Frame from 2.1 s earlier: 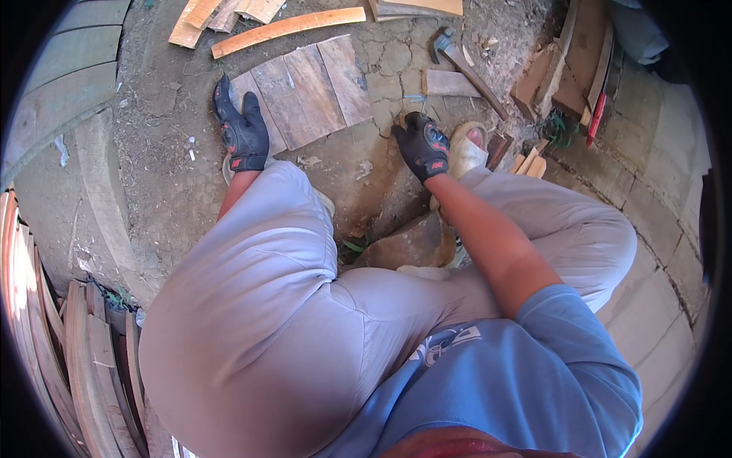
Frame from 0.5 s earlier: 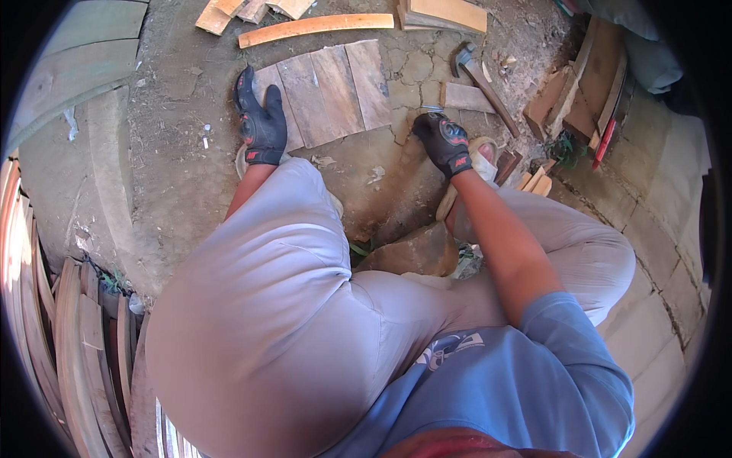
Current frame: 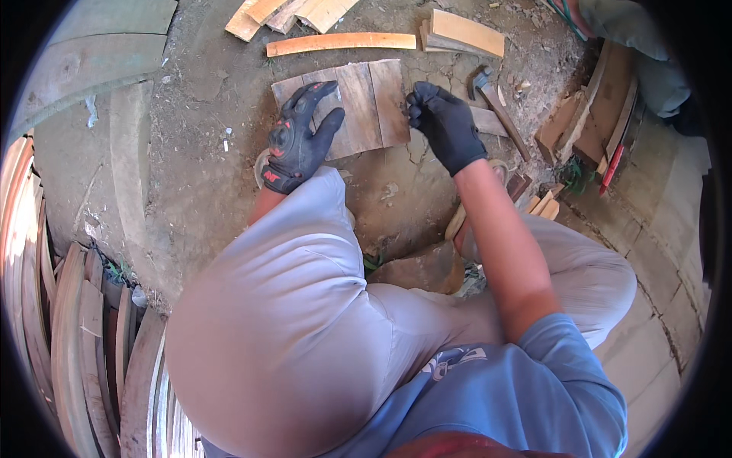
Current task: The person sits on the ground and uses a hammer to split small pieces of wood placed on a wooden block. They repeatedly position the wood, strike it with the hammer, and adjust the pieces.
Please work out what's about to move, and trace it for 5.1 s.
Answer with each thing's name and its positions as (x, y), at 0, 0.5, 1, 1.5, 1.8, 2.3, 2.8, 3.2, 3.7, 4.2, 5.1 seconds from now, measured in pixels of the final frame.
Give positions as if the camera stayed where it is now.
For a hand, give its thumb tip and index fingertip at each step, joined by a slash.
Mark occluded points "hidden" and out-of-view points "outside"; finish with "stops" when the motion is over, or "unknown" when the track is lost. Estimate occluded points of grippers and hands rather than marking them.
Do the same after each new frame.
left hand: (338, 114)/(331, 87) (337, 115)/(331, 93) (352, 115)/(349, 87) (351, 121)/(352, 109) (358, 115)/(358, 104) (362, 53)/(360, 45) (377, 56)/(374, 50) (373, 57)/(367, 54) (369, 57)/(366, 53) (367, 59)/(366, 55) (378, 74)/(386, 67)
right hand: (422, 95)/(415, 90) (427, 154)/(434, 139) (435, 114)/(425, 110) (368, 118)/(353, 117) (371, 115)/(361, 115) (486, 100)/(492, 98) (492, 126)/(509, 118) (490, 125)/(509, 119) (495, 124)/(509, 120) (498, 123)/(508, 119) (501, 115)/(500, 94)

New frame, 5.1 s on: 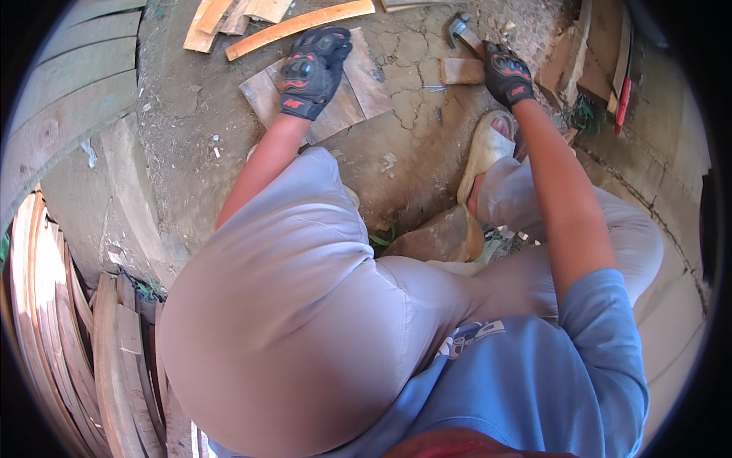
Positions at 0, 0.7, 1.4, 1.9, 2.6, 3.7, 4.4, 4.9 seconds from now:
claw hammer with wooden handle: (474, 42) (333, 56) (306, 78) (315, 75) (303, 77) (311, 75) (306, 74) (309, 80)
left hand: (341, 47)/(348, 38) (344, 43)/(343, 34) (344, 42)/(338, 34) (343, 42)/(341, 33) (344, 43)/(341, 35) (347, 43)/(343, 35) (350, 43)/(344, 37) (356, 43)/(345, 37)
right hand: (491, 61)/(485, 39) (403, 64)/(405, 41) (402, 73)/(403, 48) (403, 77)/(406, 54) (398, 73)/(398, 52) (400, 77)/(401, 53) (402, 77)/(407, 59) (398, 82)/(405, 68)

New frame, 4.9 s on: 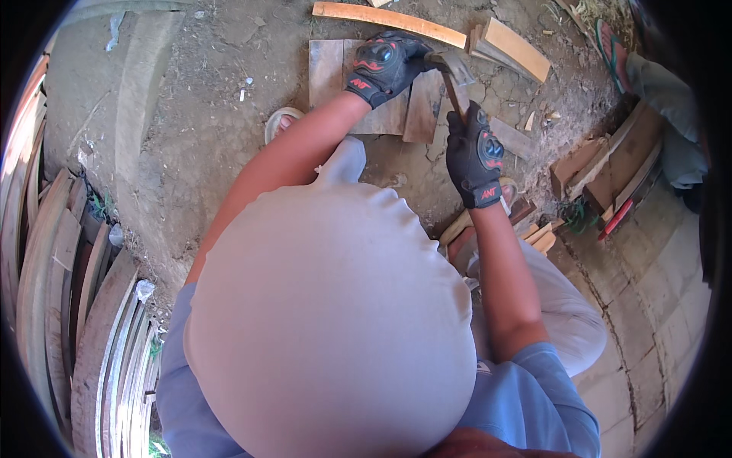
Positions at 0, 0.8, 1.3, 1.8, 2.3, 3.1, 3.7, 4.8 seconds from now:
claw hammer with wooden handle: (456, 92) (480, 88) (463, 95) (455, 91) (451, 96) (454, 88) (474, 79) (469, 71)
short weathered wooden plank: (424, 105) (424, 104) (423, 104) (422, 104) (424, 104) (425, 104) (426, 89) (427, 77)
left hand: (435, 67)/(427, 56) (434, 75)/(432, 50) (431, 66)/(428, 57) (431, 65)/(429, 57) (430, 67)/(428, 58) (431, 65)/(424, 53) (417, 91)/(403, 32) (413, 135)/(439, 128)
right hand: (453, 120)/(464, 112) (471, 114)/(482, 104) (457, 119)/(468, 109) (457, 119)/(469, 110) (446, 124)/(459, 112) (446, 118)/(458, 114) (440, 82)/(455, 86) (441, 80)/(461, 85)

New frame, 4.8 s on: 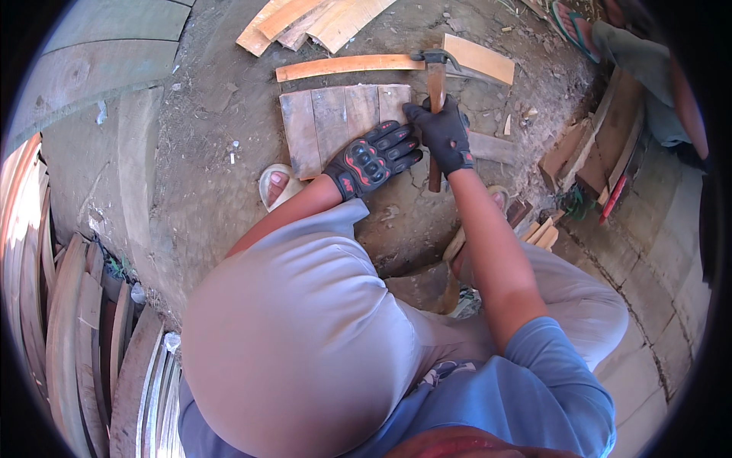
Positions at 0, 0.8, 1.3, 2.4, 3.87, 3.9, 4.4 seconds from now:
claw hammer with wooden handle: (436, 92) (431, 109) (440, 115) (477, 110) (464, 120) (435, 109) (471, 119)
left hand: (395, 168)/(418, 155) (400, 161)/(419, 147) (399, 165)/(417, 150) (397, 161)/(416, 145) stops
right hand: (410, 109)/(432, 106) (428, 138)/(439, 127) (426, 142)/(439, 130) (434, 136)/(446, 124) (426, 138)/(434, 121) stops

